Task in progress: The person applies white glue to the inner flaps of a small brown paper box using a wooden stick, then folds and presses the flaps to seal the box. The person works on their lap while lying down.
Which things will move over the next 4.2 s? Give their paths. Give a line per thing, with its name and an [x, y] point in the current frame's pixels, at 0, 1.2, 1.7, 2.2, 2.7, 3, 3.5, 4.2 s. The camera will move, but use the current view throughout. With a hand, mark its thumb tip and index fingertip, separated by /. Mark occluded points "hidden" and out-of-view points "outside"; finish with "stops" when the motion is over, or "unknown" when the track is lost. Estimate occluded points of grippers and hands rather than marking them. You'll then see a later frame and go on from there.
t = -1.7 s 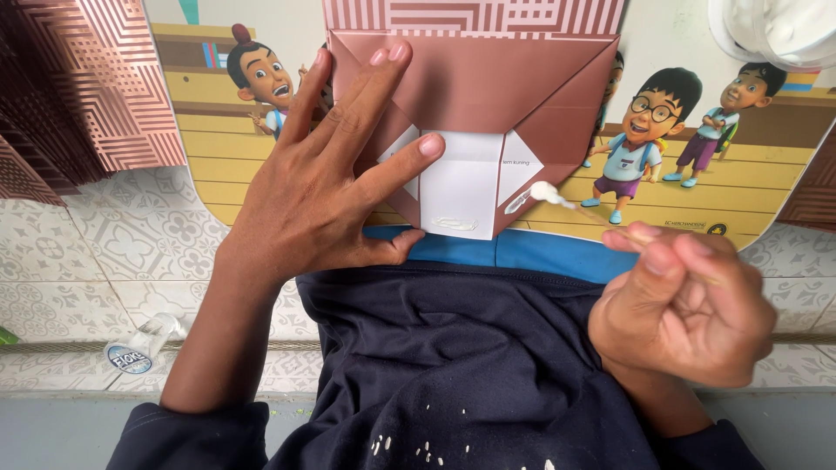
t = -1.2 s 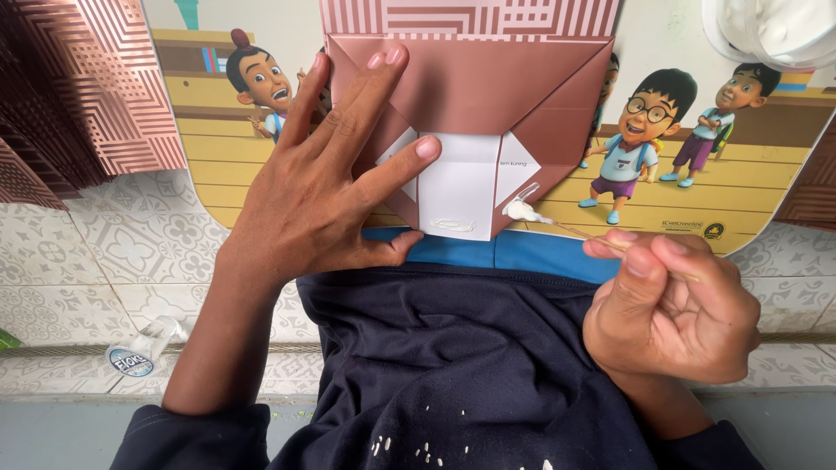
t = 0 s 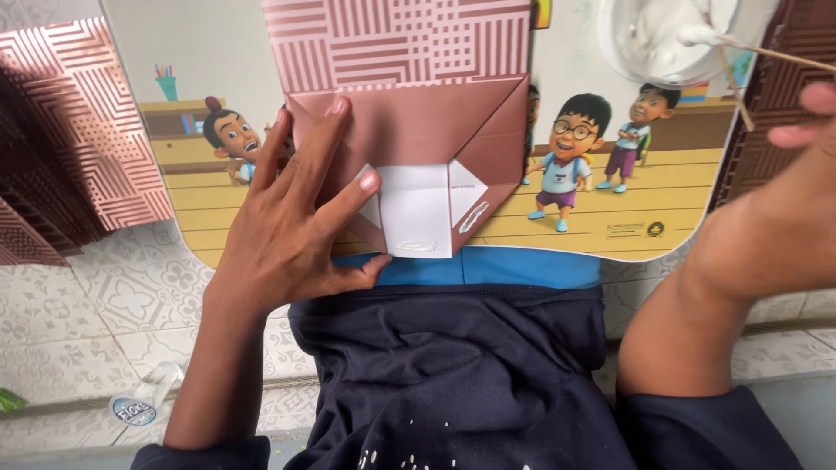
wooden glue applicator stick: [771, 54] [756, 115] [567, 236] [547, 242] [546, 244] [563, 234] [572, 227] [561, 238]
brown patterned folded paper box: [408, 111] [410, 108] [415, 121] [420, 135] stops
right hand: outside/[815, 97] outside/[830, 167] [626, 246]/[660, 236] [593, 249]/[622, 241] [593, 250]/[623, 243] [617, 245]/[648, 239] [627, 232]/[656, 231] [608, 242]/[635, 239]

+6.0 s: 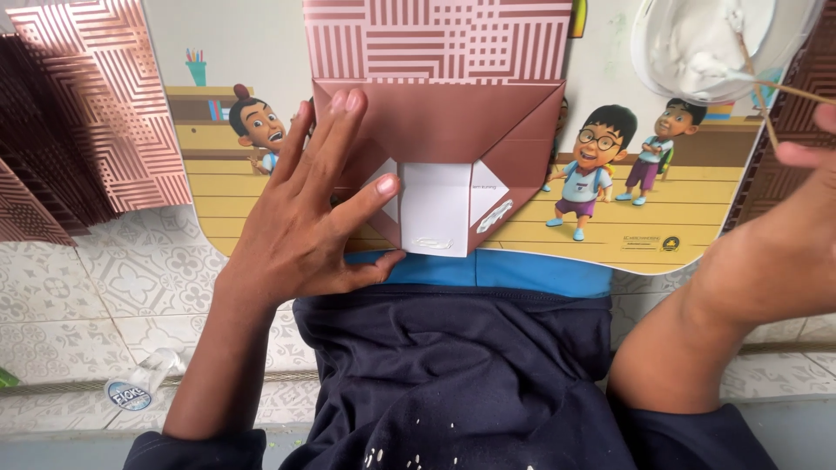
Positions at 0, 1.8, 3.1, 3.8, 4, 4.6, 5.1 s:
wooden glue applicator stick: [776, 86] [688, 188] [427, 237] [426, 241] [429, 239] [425, 241] [421, 247]
left hand: [405, 247]/[405, 177] [426, 261]/[362, 164] [405, 267]/[402, 146] [405, 280]/[403, 145] [407, 274]/[405, 146] stops
right hand: outside/[777, 161] [787, 292]/[749, 245] [464, 247]/[483, 227] [463, 256]/[484, 235] [471, 255]/[490, 236] [463, 258]/[482, 237] [461, 261]/[476, 246]

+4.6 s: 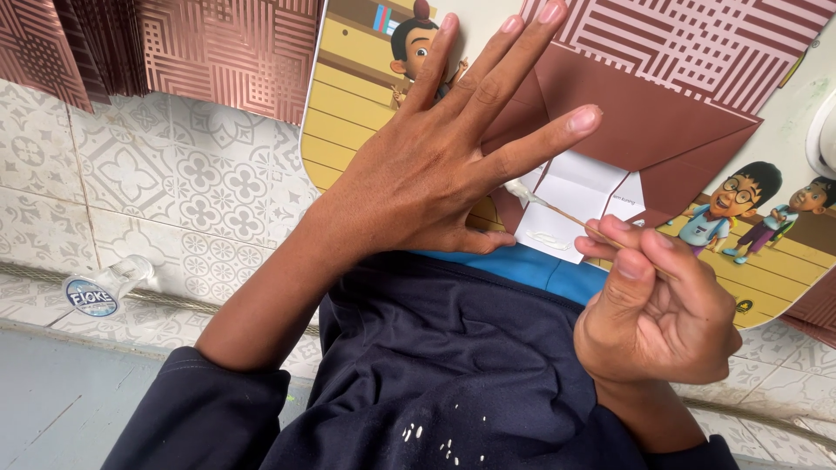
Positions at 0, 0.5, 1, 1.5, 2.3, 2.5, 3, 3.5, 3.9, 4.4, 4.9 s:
wooden glue applicator stick: [584, 225] [572, 230] [574, 229] [571, 230] [572, 242] [576, 238] [571, 234] [575, 230] [579, 237] [579, 249] [574, 254]
left hand: [496, 253]/[584, 119] [498, 254]/[583, 119] [507, 257]/[584, 119] [504, 255]/[581, 119] [503, 257]/[582, 118] [506, 251]/[581, 119] [501, 254]/[584, 117] [525, 254]/[584, 119] [525, 252]/[582, 119] [504, 249]/[583, 120] [494, 258]/[582, 119]
right hand: [631, 254]/[663, 239] [620, 256]/[648, 246] [619, 248]/[646, 243] [615, 249]/[639, 244] [610, 260]/[633, 255] [619, 259]/[643, 256] [607, 251]/[630, 246] [605, 244]/[628, 240] [611, 255]/[636, 254] [613, 265]/[636, 263] [602, 267]/[625, 266]

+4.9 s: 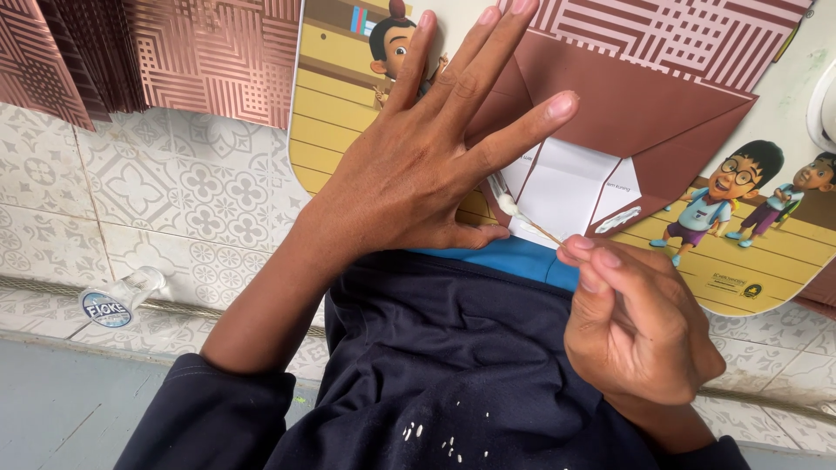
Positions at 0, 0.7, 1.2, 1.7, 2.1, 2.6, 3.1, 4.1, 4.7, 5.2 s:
wooden glue applicator stick: [560, 244] [583, 250] [789, 217] outside outside outside outside [587, 217] [582, 231] [584, 233]
brown patterned folded paper box: [622, 94] [619, 93] [641, 92] [648, 90] [645, 88] [647, 85] [635, 91] [630, 94] stops
left hand: [487, 252]/[565, 106] [506, 236]/[562, 106] [522, 229]/[570, 109] [534, 216]/[584, 105] [531, 216]/[585, 98] [537, 223]/[584, 100] [533, 229]/[569, 104] [494, 246]/[574, 106] [514, 245]/[576, 107] [512, 231]/[574, 110]
right hand: [590, 256]/[611, 254] [649, 281]/[679, 265] unknown

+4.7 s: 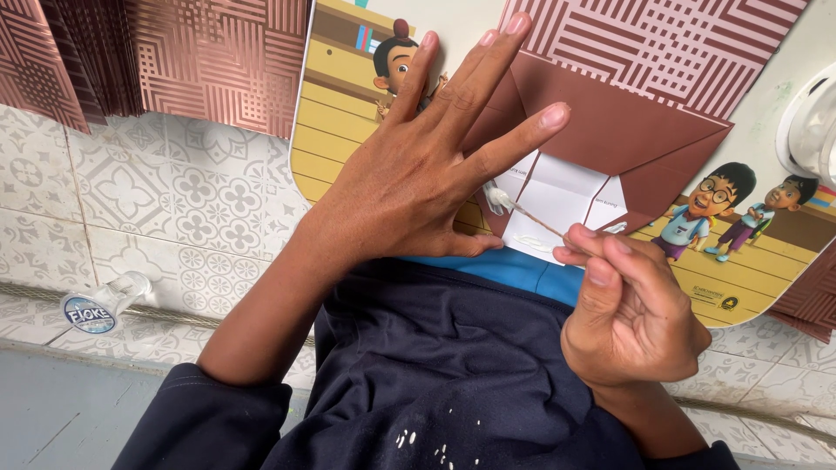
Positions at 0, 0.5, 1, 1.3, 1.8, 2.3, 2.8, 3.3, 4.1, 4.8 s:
wooden glue applicator stick: [558, 235] [560, 237] [560, 241] [564, 248] [566, 254] [567, 251] [571, 244] [600, 260] [614, 276] [634, 282]
left hand: [496, 250]/[552, 118] [494, 237]/[551, 121] [500, 243]/[552, 121] [497, 246]/[554, 120] [495, 258]/[553, 120] [515, 260]/[550, 122] [518, 248]/[550, 121] [523, 246]/[550, 124] [519, 241]/[552, 117] [527, 234]/[550, 113]
right hand: [599, 259]/[622, 243] [595, 258]/[619, 243] [590, 260]/[614, 247] [598, 268]/[622, 259] [600, 274]/[625, 263] [604, 273]/[630, 260] [606, 266]/[632, 251] [642, 293]/[672, 282] [644, 289]/[675, 284] [663, 297]/[699, 294]

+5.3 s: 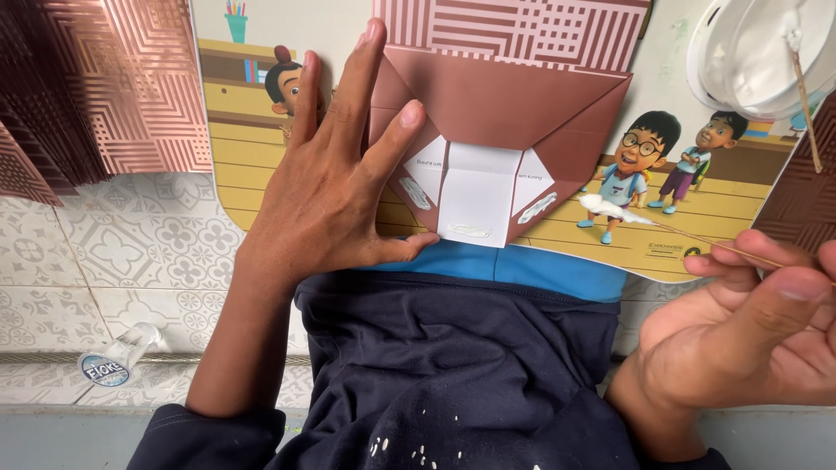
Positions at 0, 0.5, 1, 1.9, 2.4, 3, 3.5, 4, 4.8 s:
wooden glue applicator stick: [692, 236] outside [787, 126] [764, 138] stops
brown patterned folded paper box: [496, 98] [499, 86] [509, 74] [523, 79] [522, 85] [516, 87] stops
left hand: [459, 231]/[429, 112] [448, 226]/[425, 114] [446, 223]/[427, 106] [448, 248]/[409, 103] [446, 279]/[454, 108] [445, 287]/[482, 122] [454, 291]/[503, 129] [476, 290]/[528, 111] [450, 250]/[444, 1]
right hand: [817, 294]/outside outside [803, 166]/[835, 162] [590, 138]/[567, 109] [566, 149]/[544, 128] [570, 152]/[538, 137] [568, 156]/[536, 144] [568, 148]/[538, 142] [553, 162]/[531, 156]

